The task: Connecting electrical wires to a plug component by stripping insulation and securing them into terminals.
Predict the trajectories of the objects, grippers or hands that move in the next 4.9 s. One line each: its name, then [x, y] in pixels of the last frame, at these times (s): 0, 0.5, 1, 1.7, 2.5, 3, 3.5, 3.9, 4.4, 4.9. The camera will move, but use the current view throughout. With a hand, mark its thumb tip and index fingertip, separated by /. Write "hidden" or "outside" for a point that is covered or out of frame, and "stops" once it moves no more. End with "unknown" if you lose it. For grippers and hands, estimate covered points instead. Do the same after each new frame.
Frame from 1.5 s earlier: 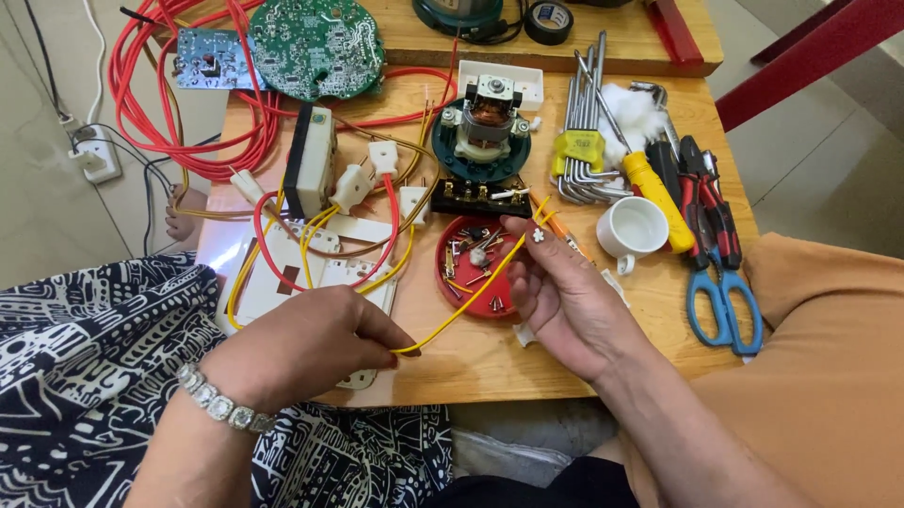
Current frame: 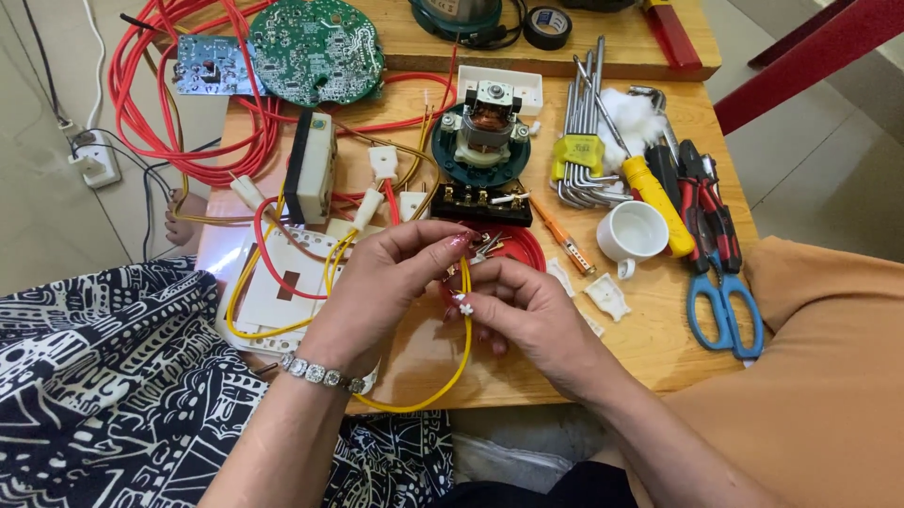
yellow two-core wire with white plug: [460, 364] [457, 361] [455, 366] [454, 361] [457, 362] [461, 347] [473, 336] [448, 316] [448, 259] [431, 257]
left hand: [469, 245]/[470, 231] [449, 230]/[462, 221] [465, 256]/[465, 242] [474, 239]/[471, 225] [472, 250]/[478, 254] [495, 300]/[483, 272] [493, 289]/[489, 265] [476, 271]/[473, 255] [452, 260]/[460, 238] [443, 263]/[441, 252]
right hand: [466, 298]/[457, 283] [480, 274]/[470, 271] [479, 277]/[473, 273] [479, 283]/[476, 265] [469, 299]/[460, 293] [505, 259]/[501, 262] [527, 247]/[521, 258] [711, 201]/[708, 198] [696, 226]/[704, 233] [681, 236]/[699, 236]

